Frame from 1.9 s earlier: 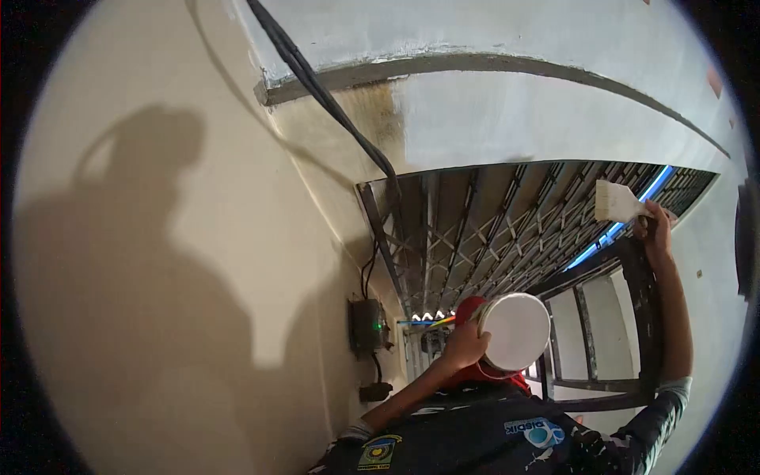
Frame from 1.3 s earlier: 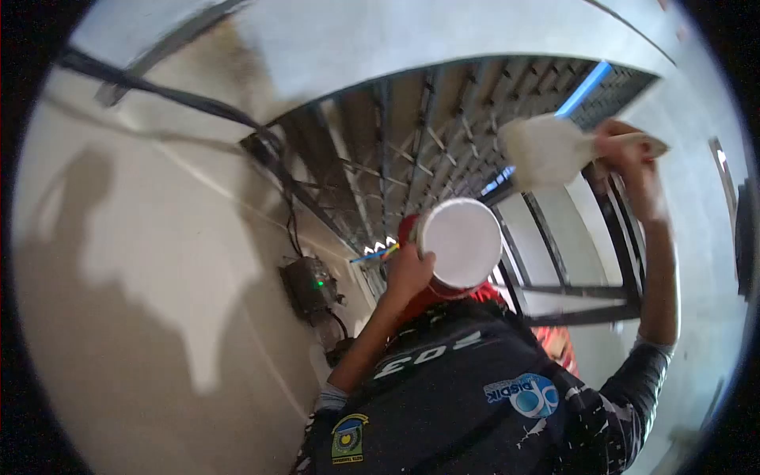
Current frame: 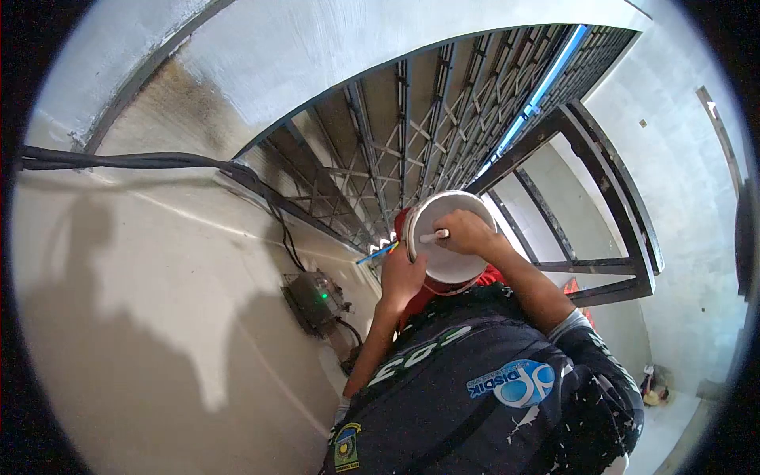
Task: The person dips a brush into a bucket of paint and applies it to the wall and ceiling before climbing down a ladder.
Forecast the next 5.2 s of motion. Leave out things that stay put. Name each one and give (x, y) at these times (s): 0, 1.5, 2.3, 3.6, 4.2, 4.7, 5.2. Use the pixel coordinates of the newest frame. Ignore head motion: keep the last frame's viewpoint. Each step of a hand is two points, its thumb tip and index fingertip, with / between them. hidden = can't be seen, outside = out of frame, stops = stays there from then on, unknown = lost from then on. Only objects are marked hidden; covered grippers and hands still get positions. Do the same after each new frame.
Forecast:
wide paintbrush: (432, 237) (476, 222) (459, 139) (153, 123) (122, 84) (100, 62) (93, 68)
left hand: (420, 249)/(416, 241) (409, 246)/(406, 241) (409, 244)/(402, 243) (414, 244)/(403, 233) (413, 244)/(404, 235) (411, 241)/(402, 230) (414, 243)/(405, 238)
right hand: (441, 239)/(443, 234) (497, 221)/(495, 230) (488, 148)/(478, 158) (160, 133)/(140, 123) (127, 98)/(116, 89) (108, 70)/(106, 58) (93, 79)/(97, 56)

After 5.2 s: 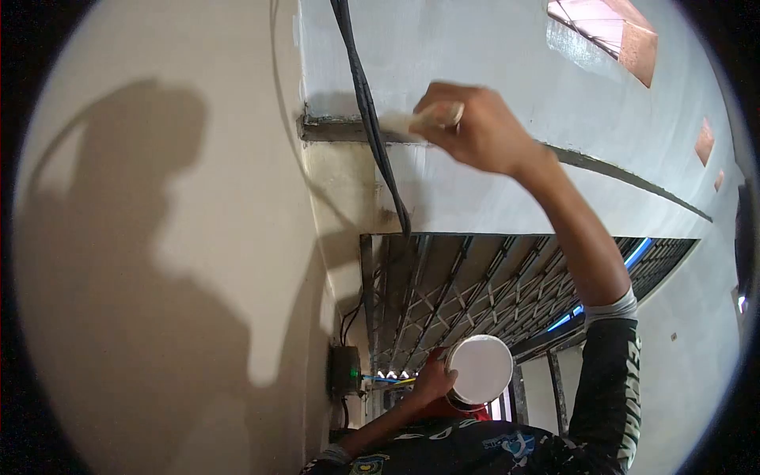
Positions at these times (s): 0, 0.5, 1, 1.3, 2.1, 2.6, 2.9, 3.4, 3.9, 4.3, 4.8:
wide paintbrush: (423, 121) (439, 115) (443, 137) (441, 164) (412, 224) (424, 222) (432, 196) (435, 204) (394, 231) (382, 214) (376, 203)
right hand: (421, 129)/(427, 117) (440, 124)/(442, 111) (449, 144)/(454, 134) (440, 177)/(444, 165) (418, 229)/(418, 218) (428, 227)/(429, 216) (440, 207)/(441, 197) (444, 208)/(441, 198) (412, 235)/(402, 223) (394, 217)/(391, 204) (384, 208)/(387, 197)

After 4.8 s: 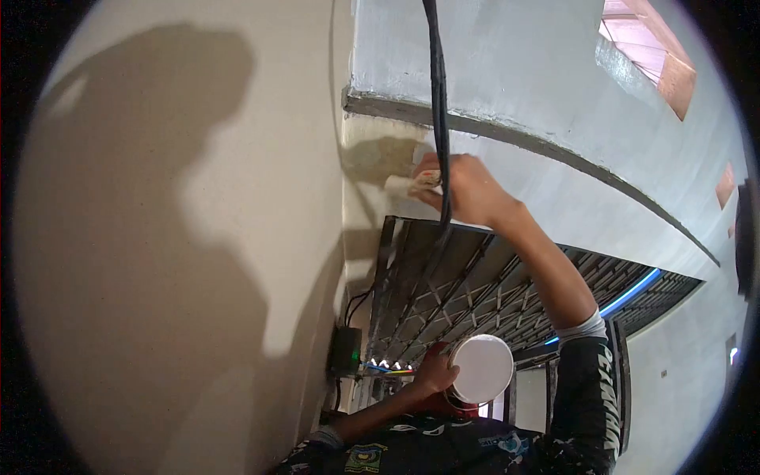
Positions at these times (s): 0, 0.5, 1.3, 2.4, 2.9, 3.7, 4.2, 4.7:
wide paintbrush: (413, 184) (415, 171) (400, 155) (392, 116) (394, 109) (423, 97) (402, 103) (387, 108)
right hand: (421, 190)/(425, 180) (425, 181)/(425, 172) (404, 155)/(415, 144) (389, 120)/(404, 99) (400, 110)/(415, 95) (423, 103)/(441, 87) (401, 101)/(417, 87) (390, 106)/(403, 96)

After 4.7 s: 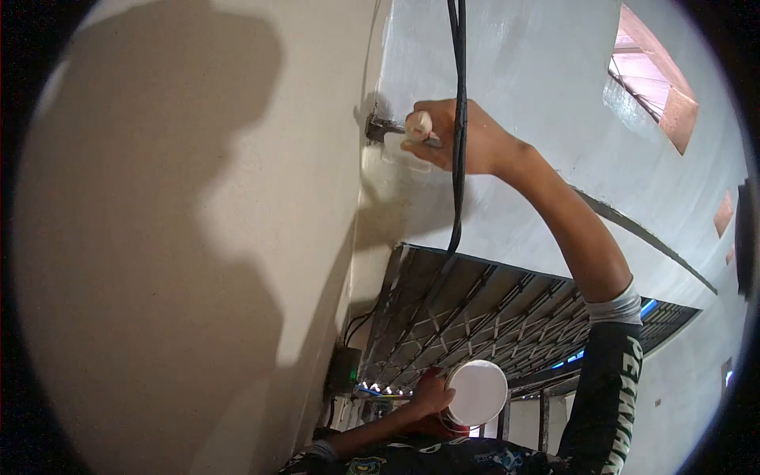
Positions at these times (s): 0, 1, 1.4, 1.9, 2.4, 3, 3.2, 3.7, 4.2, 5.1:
wide paintbrush: (410, 141) (392, 122) (393, 144) (401, 174) (392, 171) (404, 100) (382, 166) (385, 156) (377, 157) (579, 234)
right hand: (413, 140)/(426, 131) (391, 119)/(406, 113) (390, 147)/(399, 133) (396, 170)/(397, 168) (396, 177)/(399, 162) (399, 100)/(409, 95) (377, 162)/(392, 153) (379, 150)/(388, 138) (373, 163)/(383, 149) (598, 226)/(595, 231)

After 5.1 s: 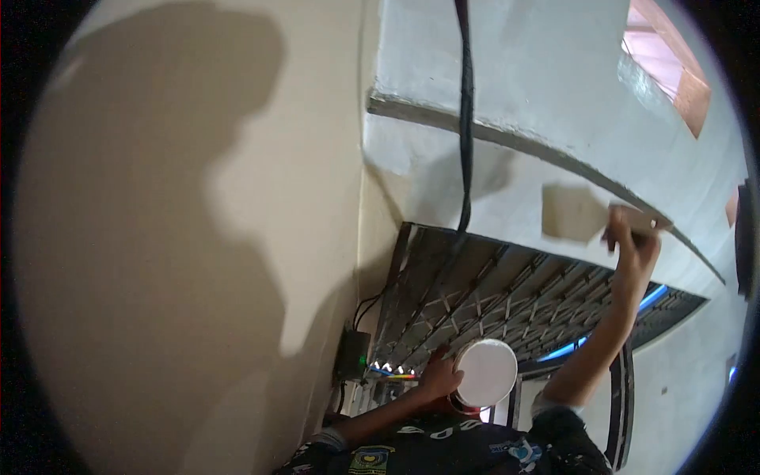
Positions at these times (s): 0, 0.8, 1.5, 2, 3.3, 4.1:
bucket of white paint: (484, 374) (483, 372) (476, 374) (454, 345) (421, 330) (424, 359)
wide paintbrush: (596, 216) (494, 375) (463, 358) (431, 337) (443, 313) (477, 338)
left hand: (461, 369)/(462, 356) (458, 366)/(453, 366) (451, 360)/(446, 357) (431, 337)/(424, 339) (394, 325)/(391, 326) (394, 354)/(391, 351)
right hand: (616, 208)/(612, 213) (488, 374)/(496, 370) (463, 356)/(466, 353) (433, 338)/(435, 332) (447, 310)/(450, 308) (496, 335)/(490, 340)

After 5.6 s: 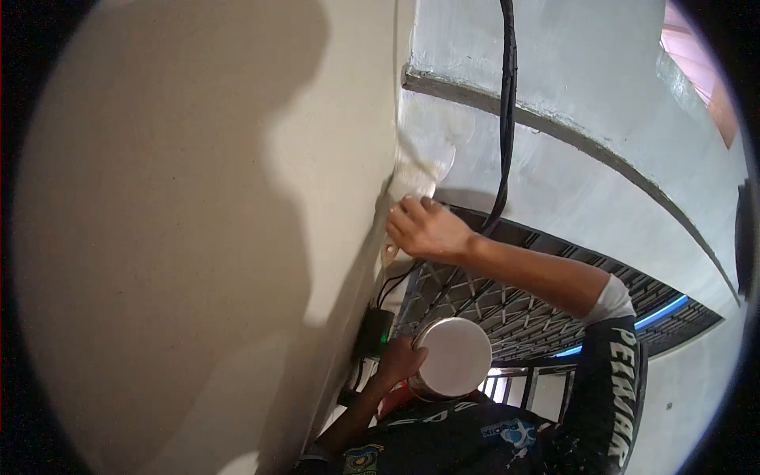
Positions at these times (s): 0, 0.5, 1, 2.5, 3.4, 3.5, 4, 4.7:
bucket of white paint: (451, 357) (452, 356) (454, 362) (450, 365) (451, 364) (451, 365) (453, 365) (458, 371)
wide paintbrush: (407, 204) (409, 158) (405, 214) (421, 183) (444, 173) (445, 178) (436, 208) (412, 245)
left hand: (423, 350)/(414, 346) (422, 344)/(418, 337) (429, 348)/(422, 341) (431, 351)/(425, 339) (430, 351)/(425, 344) (429, 351)/(421, 343) (434, 354)/(420, 346) (438, 355)/(429, 348)
right hand: (405, 230)/(405, 220) (414, 181)/(408, 165) (417, 228)/(406, 212) (421, 187)/(426, 183) (447, 194)/(440, 165) (446, 204)/(440, 173) (438, 228)/(431, 201) (413, 265)/(410, 243)

